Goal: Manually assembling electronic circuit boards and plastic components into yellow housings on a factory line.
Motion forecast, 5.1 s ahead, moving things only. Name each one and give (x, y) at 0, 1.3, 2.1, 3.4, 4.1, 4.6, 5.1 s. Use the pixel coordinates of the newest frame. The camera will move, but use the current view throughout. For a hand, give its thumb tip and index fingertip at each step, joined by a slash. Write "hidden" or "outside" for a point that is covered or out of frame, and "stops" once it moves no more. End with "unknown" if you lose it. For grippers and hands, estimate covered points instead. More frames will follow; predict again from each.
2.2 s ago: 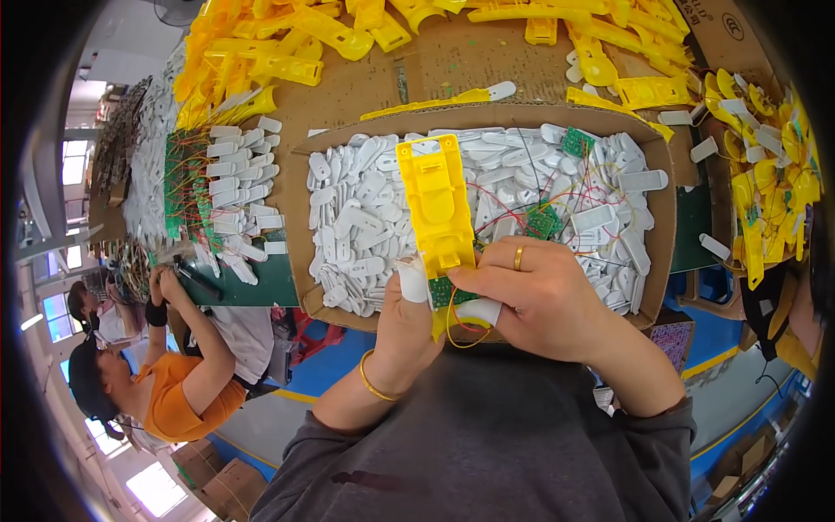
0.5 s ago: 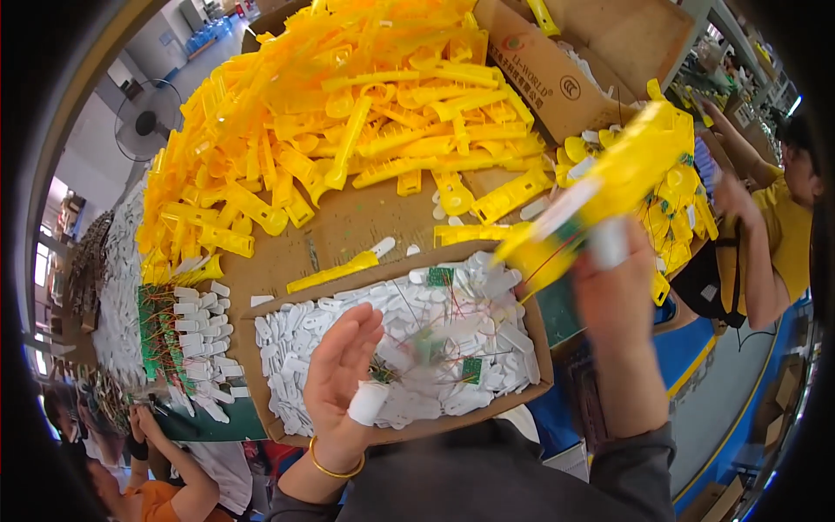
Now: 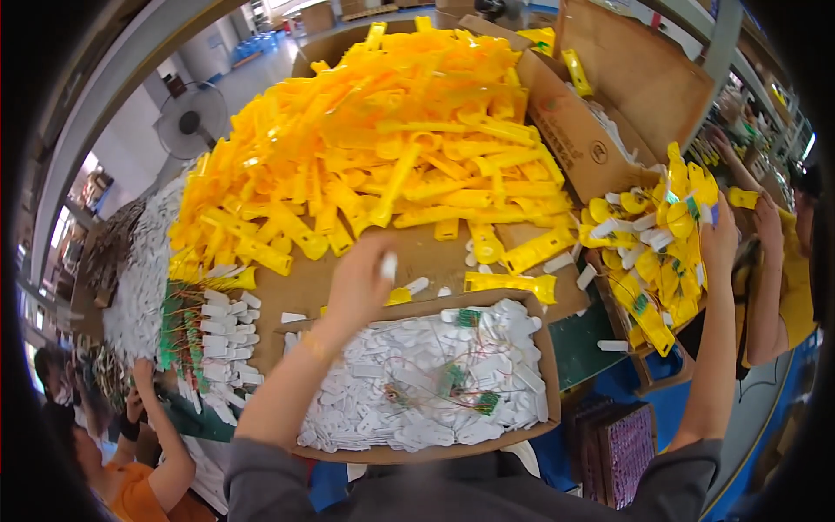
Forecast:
yellow housing with circuit board: (702, 193) (595, 279) (595, 279) (652, 246) (706, 157) (676, 211) hidden
yellow plastic housing: (397, 180) (381, 392) (399, 380) (349, 397) (356, 394) (366, 391) (378, 416)
small white plastic cover: hidden (464, 370) (421, 407) (346, 429) (344, 423) (352, 418) (374, 444)
left hand: (390, 262)/(391, 247) (378, 421)/(379, 403) (401, 382)/(420, 391) (371, 421)/(355, 397) (367, 412)/(352, 393) (374, 416)/(360, 392) (400, 446)/(384, 425)
right hand: (700, 206)/(710, 188) (492, 390)/(487, 374) (427, 408)/(425, 406) (678, 236)/(678, 210) (718, 171)/(716, 158) (631, 332)/(673, 299) (640, 302)/(663, 261)

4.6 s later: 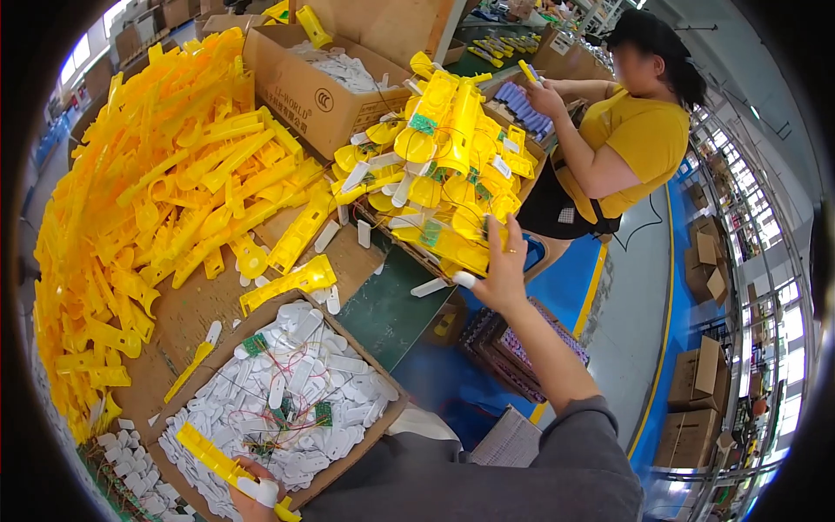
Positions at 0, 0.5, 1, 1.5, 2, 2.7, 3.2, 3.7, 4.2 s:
yellow plastic housing: (224, 467) (248, 489) (204, 502) (203, 501) (213, 499) (221, 503) (218, 494) (212, 484) (230, 462)
small white plastic cover: (248, 487) (273, 504) (207, 507) (218, 507) (224, 508) (276, 521) (258, 502) (228, 498) hidden
green circuit board with wires: (322, 414) (322, 414) (285, 409) (324, 414) (324, 414) (281, 475) (256, 467) (265, 486) (258, 492)
left hand: (261, 476)/(239, 459) (292, 496)/(270, 482) (206, 506)/(207, 482) (221, 502)/(213, 486) (227, 506)/(224, 485) (297, 506)/(247, 486) (270, 484)/(233, 474) (234, 489)/(234, 467) (225, 490)/(253, 457)
right hand: (459, 270)/(493, 217) (455, 236)/(462, 184) (291, 409)/(272, 404) (233, 395)/(216, 397) (302, 391)/(284, 400) (302, 465)/(280, 462) (274, 458)/(254, 447) (285, 489)/(254, 472) (279, 488)/(248, 484)

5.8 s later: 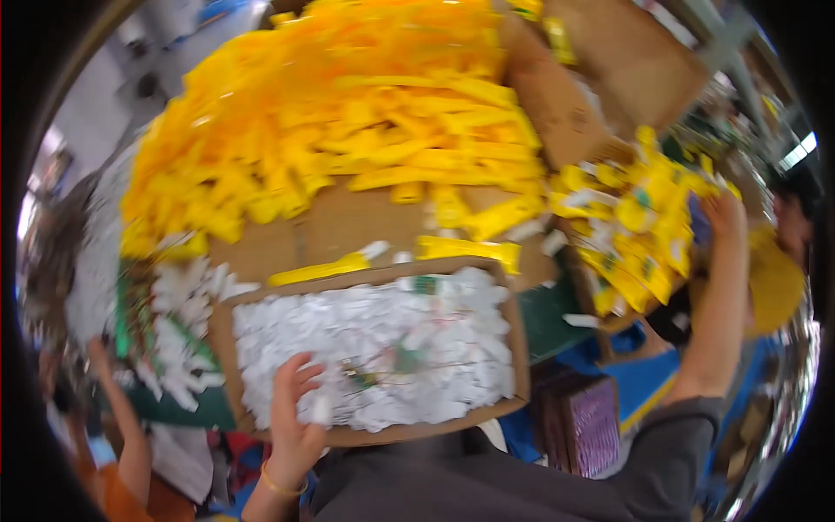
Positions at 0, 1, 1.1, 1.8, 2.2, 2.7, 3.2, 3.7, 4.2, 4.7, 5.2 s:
yellow plastic housing: (320, 270) (320, 270) (320, 270) (320, 270) (320, 270) (320, 270) (303, 239) (309, 246) stops
yellow plastic housing: (470, 252) (470, 252) (470, 252) (439, 251) (440, 204) (338, 233) (348, 208) stops
yellow plastic housing: (506, 217) (506, 217) (506, 217) (481, 206) (391, 160) (190, 264) (184, 308) (188, 310) (186, 318) (199, 345) (223, 362)
yellow plastic housing: hidden (210, 217) (213, 214) (238, 236) stops
bunch of white plastic covers: hidden hidden hidden hidden (408, 268) (408, 268) (408, 268) (434, 265) (457, 262) (453, 261) (446, 264)
left hand: (318, 408)/(297, 367) (230, 220)/(203, 211) (224, 218)/(197, 213) (215, 293)/(207, 262) (261, 325)/(257, 295) (202, 292)/(212, 270) (209, 347)/(200, 318) (212, 350)/(197, 324) (204, 353)/(191, 329) (241, 380)/(219, 353) (267, 395)/(242, 370)
right hand: (681, 167)/(679, 166) (505, 281)/(500, 272) (506, 271)/(501, 261) (489, 241)/(460, 204) (435, 188)/(438, 148) (366, 252)/(356, 233) (348, 200)/(325, 189) (392, 272)/(376, 272) (501, 262)/(468, 256) (498, 271)/(464, 270) (465, 288)/(432, 278)

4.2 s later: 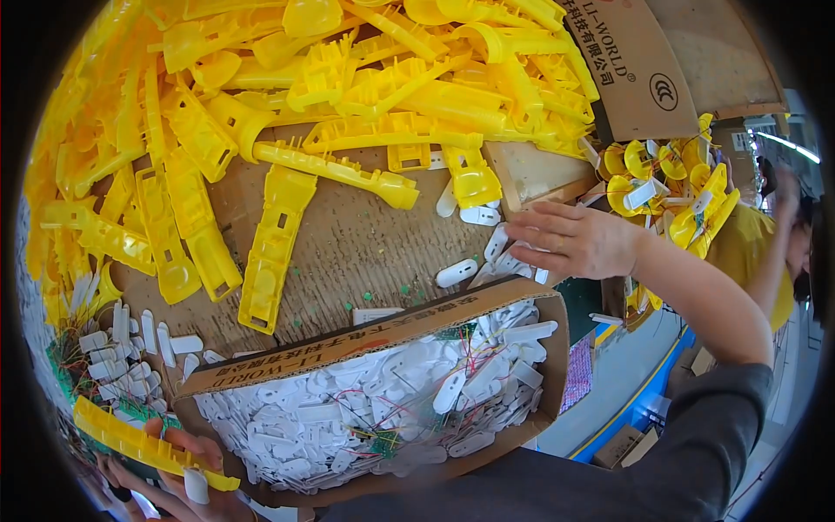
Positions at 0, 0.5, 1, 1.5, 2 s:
yellow plastic housing: (150, 446) (181, 465) (214, 464) (226, 471) (220, 451)
bunch of white plastic covers: (502, 257) (497, 255) (492, 265) (516, 272) (506, 270)
left hand: (193, 474)/(154, 412) (240, 465)/(198, 431) (273, 464)/(231, 438) (276, 454)/(245, 442) (268, 446)/(231, 423)
right hand: (557, 262)/(519, 250) (550, 271)/(512, 270) (508, 292)/(467, 279) (541, 286)/(524, 261) (536, 303)/(490, 293)

